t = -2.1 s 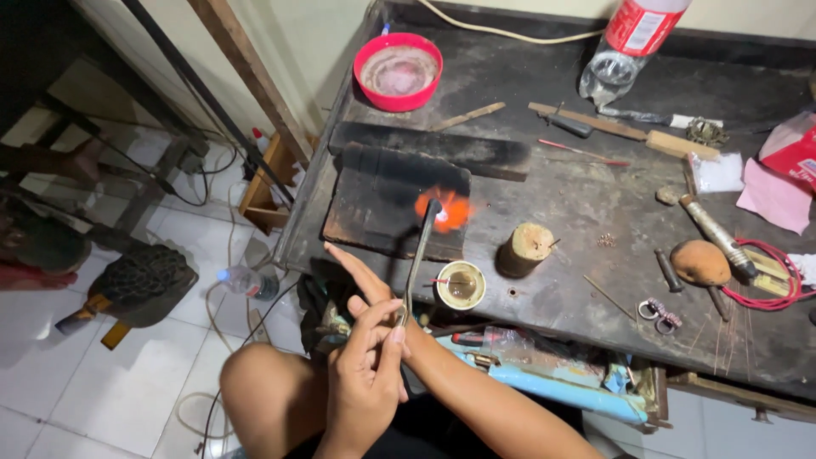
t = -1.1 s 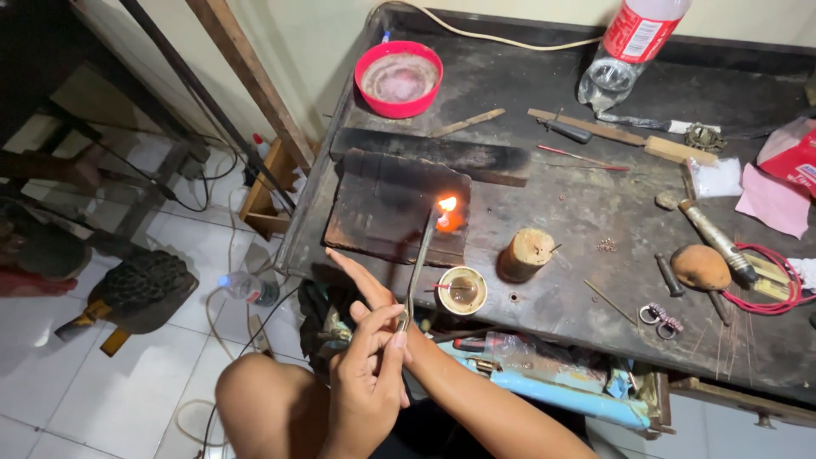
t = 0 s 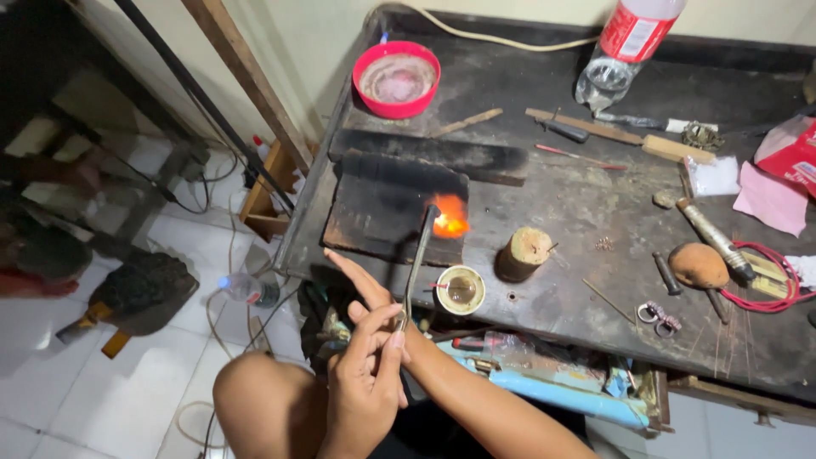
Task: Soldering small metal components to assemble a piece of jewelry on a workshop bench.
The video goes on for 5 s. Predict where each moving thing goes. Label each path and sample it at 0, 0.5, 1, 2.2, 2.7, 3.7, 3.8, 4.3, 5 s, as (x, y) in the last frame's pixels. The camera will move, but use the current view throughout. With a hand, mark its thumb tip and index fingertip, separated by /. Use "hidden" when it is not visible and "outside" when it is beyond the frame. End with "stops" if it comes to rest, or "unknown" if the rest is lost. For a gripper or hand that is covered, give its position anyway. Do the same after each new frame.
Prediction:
right hand: (351, 304)/(329, 256) (351, 303)/(329, 256) (351, 304)/(330, 256) (350, 300)/(329, 256) (350, 305)/(329, 257) (352, 306)/(329, 258) (352, 305)/(329, 258) (347, 312)/(323, 262) (341, 326)/(308, 305)

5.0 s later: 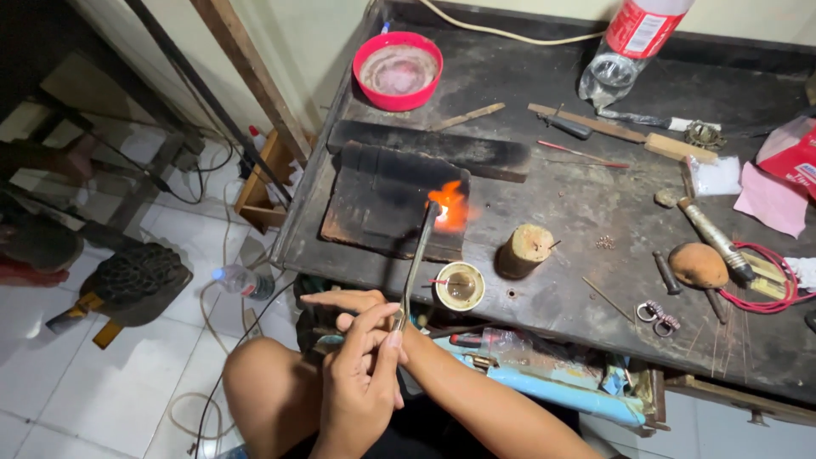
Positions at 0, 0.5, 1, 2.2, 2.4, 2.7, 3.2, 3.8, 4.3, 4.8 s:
right hand: (339, 323)/(306, 301) (338, 323)/(306, 306) (341, 322)/(308, 304) (340, 320)/(310, 304) (341, 323)/(311, 306) (341, 322)/(311, 305) (342, 323)/(311, 305) (336, 342)/(311, 314) (438, 372)/(427, 355) (587, 340)/(561, 351)

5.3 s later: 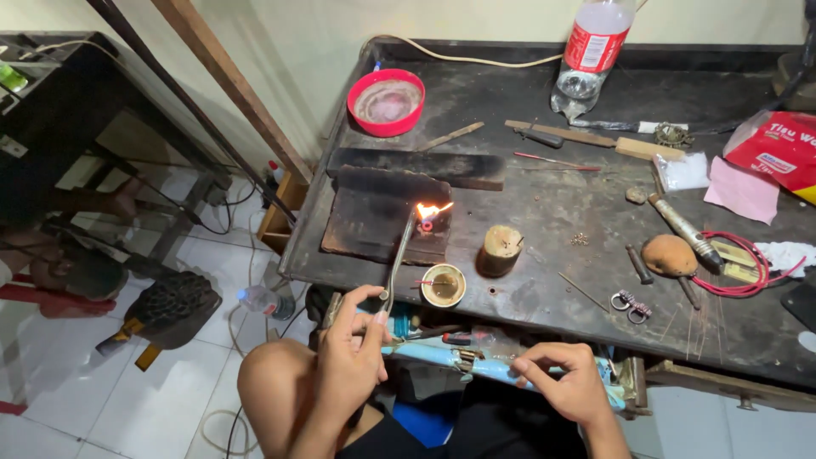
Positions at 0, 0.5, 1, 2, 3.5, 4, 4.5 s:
metal soldering torch: (389, 287) (149, 249) (295, 172) hidden hidden hidden hidden
light blue tool drawer: (474, 351) (468, 341) (469, 337) (473, 377) stops
left hand: (379, 315)/(385, 292) (177, 263)/(166, 243) (287, 182)/(289, 187) (470, 388)/(456, 384) (396, 228)/(396, 227) (394, 228)/(397, 228) (369, 109)/(368, 103)
right hand: (515, 359)/(517, 374) (499, 361)/(509, 361) (479, 385)/(485, 347) (495, 425)/(502, 414) (516, 315)/(509, 309) (550, 306)/(540, 300) (602, 298)/(573, 284)

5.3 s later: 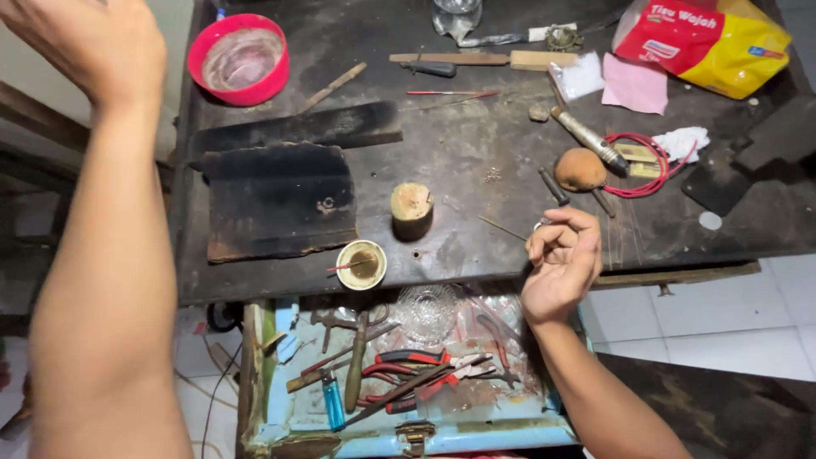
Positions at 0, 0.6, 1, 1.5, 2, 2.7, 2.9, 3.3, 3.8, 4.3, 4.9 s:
metal tweezers: hidden (164, 91) (160, 93) (350, 277) (296, 275) (278, 273) stops
right hand: (590, 242)/(553, 219) (570, 238)/(537, 224) (558, 238)/(528, 228) (450, 284)/(460, 251) (474, 258)/(483, 239) (445, 278)/(448, 278) (437, 283)/(439, 285) (440, 281)/(442, 285) (455, 277)/(456, 278) (462, 286)/(463, 286) (622, 264)/(622, 256)

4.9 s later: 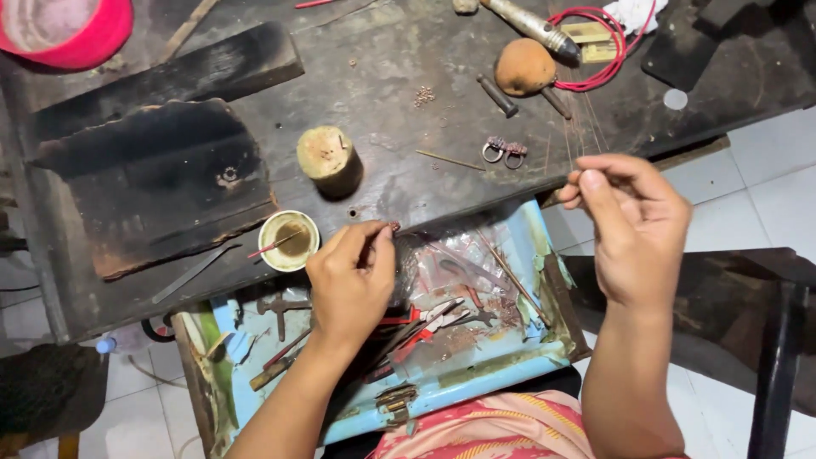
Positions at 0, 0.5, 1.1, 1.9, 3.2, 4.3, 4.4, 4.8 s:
left hand: (381, 232)/(387, 228) (447, 295)/(450, 274) (424, 308)/(415, 317) (342, 281)/(347, 287) (419, 452)/(416, 395) (315, 337)/(320, 304) (314, 344)/(313, 319) (342, 327)/(329, 303)
right hand: (587, 173)/(585, 163) (569, 202)/(566, 190) (495, 268)/(489, 247) (475, 310)/(463, 299) (489, 285)/(491, 284) (487, 245)/(488, 243) (489, 241)/(490, 240) (494, 238)/(495, 240)

